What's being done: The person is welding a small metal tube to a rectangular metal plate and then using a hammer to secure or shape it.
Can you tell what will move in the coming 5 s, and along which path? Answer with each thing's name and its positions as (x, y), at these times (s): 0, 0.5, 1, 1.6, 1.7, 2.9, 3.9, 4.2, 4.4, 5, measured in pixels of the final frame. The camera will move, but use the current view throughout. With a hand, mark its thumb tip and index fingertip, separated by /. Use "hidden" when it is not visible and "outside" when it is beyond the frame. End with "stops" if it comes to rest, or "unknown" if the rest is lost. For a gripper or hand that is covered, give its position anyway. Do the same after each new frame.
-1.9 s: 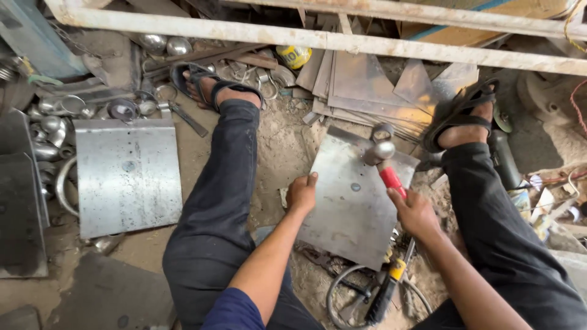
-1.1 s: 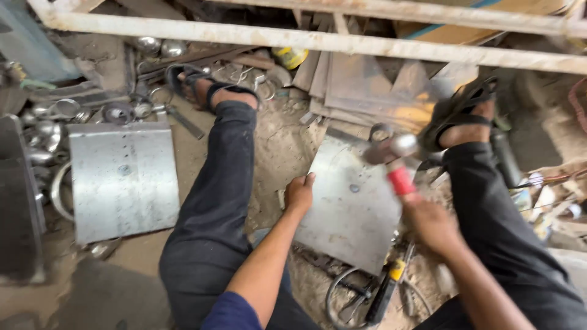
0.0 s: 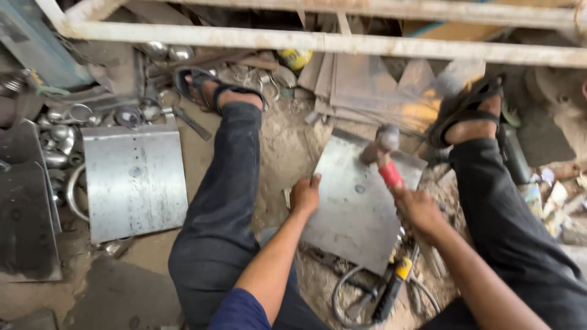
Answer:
hammer with red-banded handle: (390, 171) (391, 177) (431, 188) (427, 185) (387, 171) (403, 161) (392, 182) (428, 165) (438, 179) (431, 180)
right hand: (398, 186)/(397, 208) (401, 196)/(410, 206) (417, 197)/(417, 206) (419, 196)/(428, 203) (396, 186)/(405, 200) (404, 180)/(411, 203) (403, 196)/(414, 205) (435, 181)/(433, 205) (431, 185)/(430, 199) (422, 183)/(430, 197)

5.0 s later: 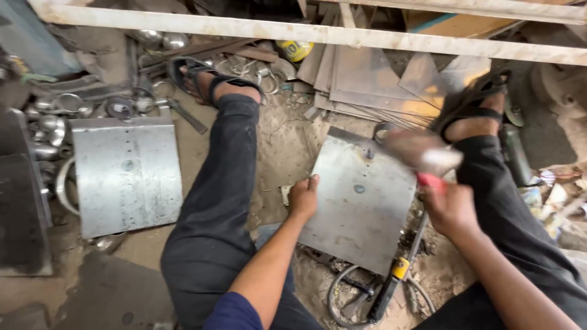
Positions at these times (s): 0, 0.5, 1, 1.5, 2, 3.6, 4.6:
steel plate with welded tube ring: (359, 199) (351, 194) (349, 194) (328, 182) (357, 200) (354, 197) (353, 197)
hammer with red-banded handle: (428, 178) (493, 173) (430, 183) (450, 194) (448, 194) (414, 182) (459, 157)
left hand: (315, 174)/(313, 188) (308, 171)/(307, 187) (305, 170)/(303, 186) (284, 168)/(289, 172) (316, 172)/(314, 186) (314, 172)/(310, 187) (312, 173)/(308, 188)
right hand: (420, 181)/(427, 194) (458, 182)/(451, 183) (431, 197)/(430, 223) (453, 206)/(445, 229) (451, 206)/(441, 214) (424, 196)/(430, 197) (463, 179)/(452, 190)

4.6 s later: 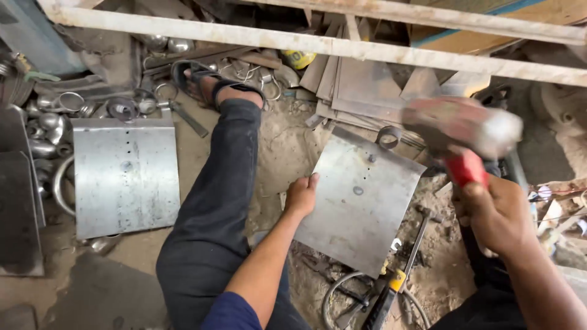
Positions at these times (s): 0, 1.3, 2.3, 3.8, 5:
hammer with red-banded handle: (465, 165) (489, 185) (472, 171) (495, 178) (483, 187)
right hand: (468, 187)/(457, 197) (463, 194)/(456, 203) (476, 190)/(458, 207) (481, 199)/(468, 206) (451, 188)/(439, 195)

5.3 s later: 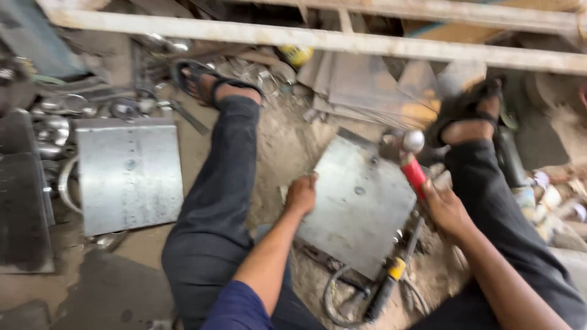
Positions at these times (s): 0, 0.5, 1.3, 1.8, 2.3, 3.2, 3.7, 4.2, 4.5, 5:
steel plate with welded tube ring: (358, 202) (354, 206) (349, 201) (352, 196) (347, 197) stops
hammer with red-banded handle: (413, 172) (394, 187) (457, 182) (459, 165) (421, 150) (389, 177) (430, 183) (447, 180) (396, 175) (382, 177)
left hand: (314, 177)/(310, 189) (309, 179)/(305, 188) (308, 176)/(303, 193) (307, 172)/(304, 185) (307, 173)/(303, 187) stops
right hand: (419, 202)/(424, 223) (404, 202)/(410, 203) (465, 202)/(436, 224) (452, 192)/(442, 211) (436, 169)/(432, 194) (402, 193)/(415, 202) (416, 186)/(416, 183) (440, 209)/(436, 207) (409, 184)/(418, 207) (401, 188)/(411, 198)

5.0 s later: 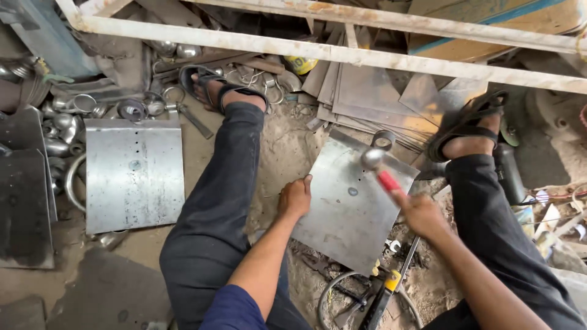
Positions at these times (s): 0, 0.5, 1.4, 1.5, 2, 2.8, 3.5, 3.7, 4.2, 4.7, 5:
steel plate with welded tube ring: (350, 202) (351, 204) (345, 183) (350, 182) (348, 180) (308, 175) (251, 166) (250, 167) (256, 165) (264, 169) (269, 169)
hammer with red-banded handle: (387, 181) (447, 185) (402, 194) (423, 200) (425, 208) stops
steel anvil block: hidden hidden hidden hidden hidden (382, 186) (375, 177) (374, 176) (367, 181) (363, 182) (360, 180)
left hand: (310, 177)/(306, 192) (309, 177)/(306, 192) (304, 176)/(303, 193) (306, 174)/(304, 193) (317, 178)/(309, 182) (260, 163)/(258, 172) (216, 162)/(219, 176) (215, 161)/(218, 173) (220, 156)/(221, 162) (230, 161)/(232, 171) (236, 161)/(237, 175)
right hand: (406, 192)/(416, 203) (443, 198)/(438, 207) (416, 207)/(415, 231) (431, 216)/(423, 238) (426, 225)/(437, 241) (425, 211)/(397, 200) (385, 162)/(386, 173) (380, 158)/(385, 174) (375, 166)/(377, 183) (373, 162)/(371, 174) (364, 163)/(376, 184)

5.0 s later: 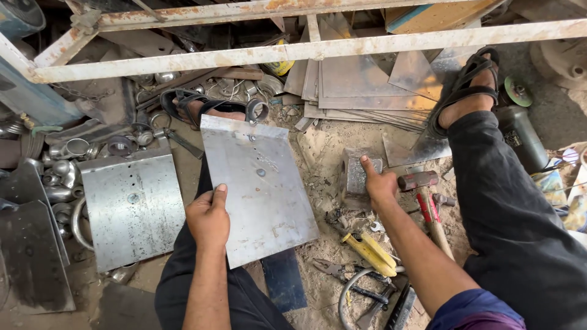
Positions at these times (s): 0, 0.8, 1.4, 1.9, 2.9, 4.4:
steel plate with welded tube ring: (259, 187) (268, 187) (267, 187) (267, 185) (300, 191) (489, 224)
left hand: (223, 186)/(227, 200) (229, 186)/(234, 197) (230, 186)/(233, 198) (230, 185)/(233, 189) (254, 187)/(258, 192) (373, 200)/(366, 171)
right hand: (362, 159)/(380, 177) (373, 155)/(376, 167) (361, 199)/(366, 172) (392, 229)/(398, 199) (376, 226)/(372, 217) (552, 251)/(536, 255)

